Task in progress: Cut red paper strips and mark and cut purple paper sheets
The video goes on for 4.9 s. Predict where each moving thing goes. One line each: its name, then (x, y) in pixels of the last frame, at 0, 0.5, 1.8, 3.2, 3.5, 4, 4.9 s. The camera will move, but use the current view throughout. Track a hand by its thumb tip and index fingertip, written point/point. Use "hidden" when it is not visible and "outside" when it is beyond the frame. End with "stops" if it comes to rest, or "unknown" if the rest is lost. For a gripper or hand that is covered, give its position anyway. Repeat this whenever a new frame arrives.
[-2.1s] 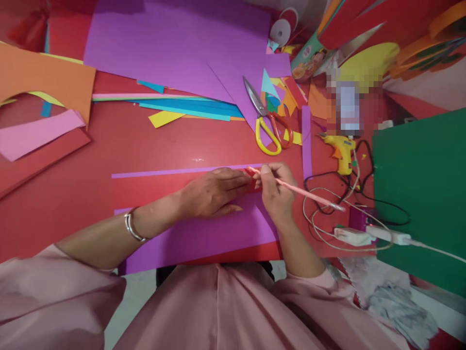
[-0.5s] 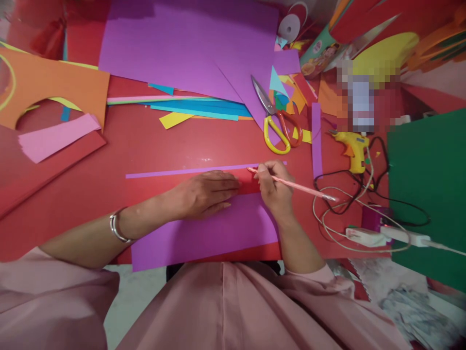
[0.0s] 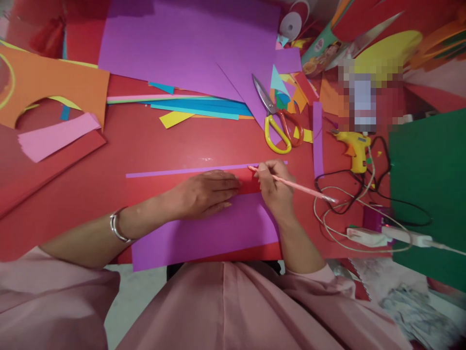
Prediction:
pink pencil: (291, 184) (286, 185) (279, 185) (268, 178) (269, 179) (267, 180) (270, 184)
left hand: (232, 205)/(244, 196) (231, 204)/(244, 196) (230, 205)/(245, 196) (211, 210)/(222, 197) stops
right hand: (260, 164)/(259, 174) (251, 165)/(251, 175) (248, 164)/(248, 175) (237, 161)/(237, 171) stops

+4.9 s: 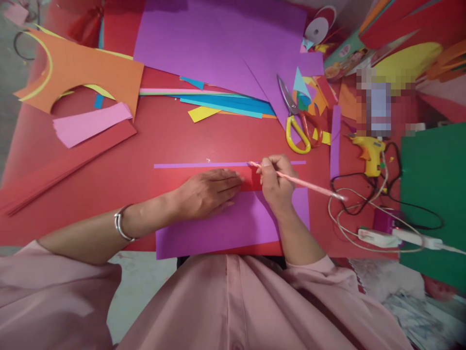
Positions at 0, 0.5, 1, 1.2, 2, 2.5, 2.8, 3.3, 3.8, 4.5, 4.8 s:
pink pencil: (296, 181) (279, 176) (279, 176) (280, 176) (290, 169) (267, 171) (267, 171) (267, 170) (268, 171) (258, 166) (256, 166)
left hand: (234, 201)/(249, 191) (234, 202)/(246, 194) (234, 201)/(244, 194) (234, 201)/(244, 193) (233, 201)/(244, 195) (226, 199)/(222, 197) (226, 199)/(221, 196) (226, 198)/(222, 196) (224, 198)/(220, 198) (223, 196)/(224, 191) (220, 198)/(224, 191)
right hand: (262, 159)/(260, 170) (246, 160)/(247, 171) (246, 160)/(247, 171) (246, 160)/(247, 171) (250, 153)/(249, 164) (233, 159)/(235, 170) (232, 159)/(234, 169) (232, 158)/(235, 169) (233, 159)/(235, 169) (223, 158)/(226, 168) (222, 157)/(225, 169)

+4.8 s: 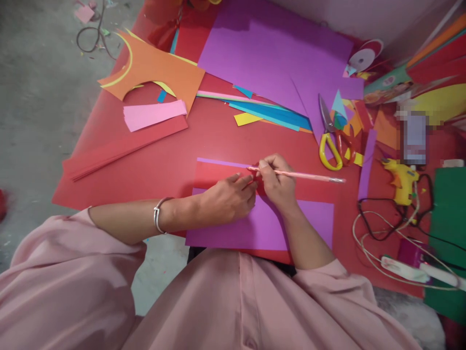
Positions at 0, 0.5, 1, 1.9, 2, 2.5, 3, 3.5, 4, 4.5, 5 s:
pink pencil: (294, 174) (292, 175) (292, 175) (282, 171) (279, 172) (277, 171) (277, 172) (282, 162) (264, 170) stops
left hand: (250, 199)/(253, 193) (249, 198)/(253, 194) (249, 198)/(252, 194) (251, 198)/(250, 195) (251, 199)/(250, 194) (250, 199)/(251, 194) (249, 198)/(250, 196) (251, 200)/(250, 194) (231, 204)/(231, 192) stops
right hand: (261, 161)/(261, 172) (258, 161)/(258, 171) (259, 161)/(259, 171) (249, 159)/(249, 169) (245, 159)/(247, 169) (244, 160)/(246, 170) (244, 160)/(246, 169) (247, 149)/(249, 162) (233, 159)/(236, 167) stops

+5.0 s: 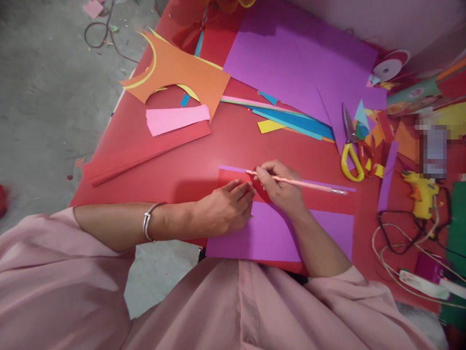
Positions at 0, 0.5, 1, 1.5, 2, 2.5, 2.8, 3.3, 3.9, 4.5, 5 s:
pink pencil: (294, 183) (298, 180) (280, 179) (280, 179) (282, 180) (281, 179) (275, 181) (285, 149) (288, 126) stops
wide red paper strip: (282, 192) (282, 192) (282, 192) (282, 192) (282, 192) (282, 192) (282, 192) (282, 192) (285, 193) (293, 203) (317, 241)
smaller purple paper sheet: (278, 223) (278, 223) (278, 223) (278, 223) (278, 223) (278, 223) (278, 223) (278, 223) (282, 224) (294, 243) (325, 293)
left hand: (252, 213)/(252, 201) (250, 213)/(251, 202) (254, 212)/(252, 198) (254, 213)/(251, 199) (254, 213)/(252, 199) (254, 213)/(251, 200) (248, 208)/(248, 205) (257, 199)/(254, 180) (251, 194)/(252, 172) (260, 203)/(257, 184) (269, 254)/(247, 236)
right hand: (257, 168)/(258, 176) (259, 167)/(260, 177) (242, 167)/(244, 174) (242, 167)/(245, 175) (243, 167)/(245, 175) (242, 167)/(245, 176) (248, 165)/(244, 166) (308, 164)/(312, 142) (297, 201)/(305, 182) (315, 200)/(323, 181) (358, 241)/(323, 216)

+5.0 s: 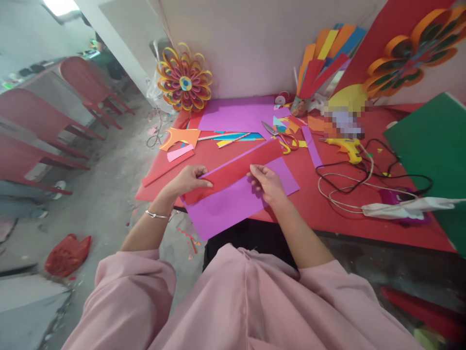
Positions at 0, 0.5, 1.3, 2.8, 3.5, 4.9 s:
wide red paper strip: (233, 172) (223, 157) (239, 189) (242, 161) (243, 168) (243, 167)
smaller purple paper sheet: (240, 193) (240, 173) (239, 179) (242, 174) (241, 184) (242, 182)
left hand: (214, 185)/(204, 181) (208, 189)/(197, 185) (266, 200)/(279, 220) (244, 174)/(248, 171) (242, 186)/(250, 176) (243, 187)/(247, 174)
right hand: (248, 165)/(252, 170) (263, 175)/(279, 164) (245, 169)/(244, 155) (252, 176)/(249, 167) (255, 181)/(250, 177) (261, 178)/(259, 171)

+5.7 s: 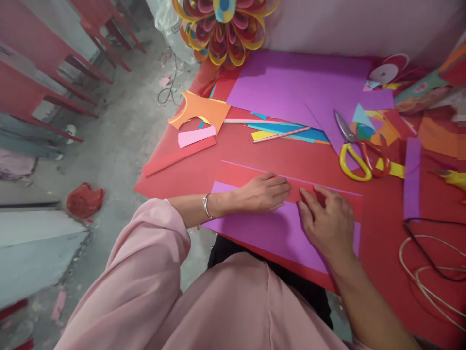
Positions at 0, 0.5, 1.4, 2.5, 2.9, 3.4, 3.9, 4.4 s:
left hand: (284, 203)/(289, 197) (286, 203)/(292, 195) (285, 202)/(293, 197) (285, 203)/(289, 198) (285, 203)/(290, 197) (284, 203)/(293, 197) (287, 213)/(293, 197) (289, 219)/(291, 196)
right hand: (302, 204)/(302, 190) (302, 202)/(303, 190) (302, 202)/(301, 190) (302, 204)/(303, 191) (302, 203)/(302, 191) (302, 203)/(301, 190) (302, 202)/(302, 190) (307, 143)/(296, 138)

